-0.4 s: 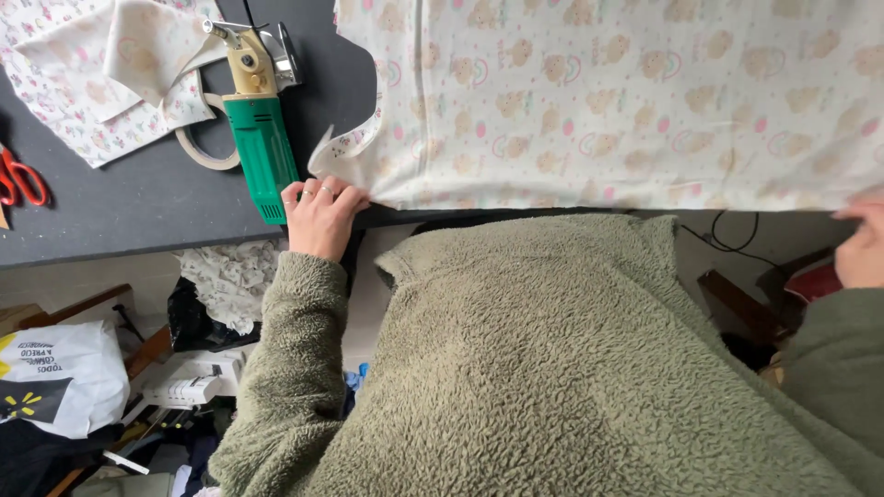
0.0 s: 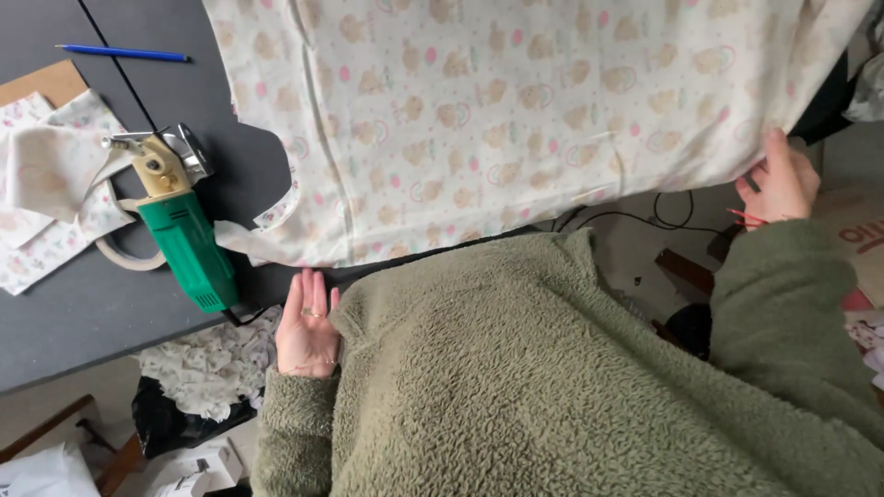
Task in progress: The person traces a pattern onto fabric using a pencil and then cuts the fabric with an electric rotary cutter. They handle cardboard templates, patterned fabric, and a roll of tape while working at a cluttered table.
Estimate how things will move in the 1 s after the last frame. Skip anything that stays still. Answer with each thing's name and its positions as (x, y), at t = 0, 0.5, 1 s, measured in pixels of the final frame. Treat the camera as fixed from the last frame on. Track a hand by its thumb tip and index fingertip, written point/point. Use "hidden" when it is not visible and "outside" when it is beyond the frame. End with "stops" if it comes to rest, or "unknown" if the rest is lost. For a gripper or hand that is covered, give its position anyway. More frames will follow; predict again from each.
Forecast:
large white patterned fabric: (518, 97) (551, 62) (534, 92)
left hand: (292, 282)/(305, 266) (272, 196)/(309, 163) (217, 234)/(261, 188)
right hand: (784, 139)/(780, 136) (811, 120)/(793, 90) (745, 155)/(720, 147)

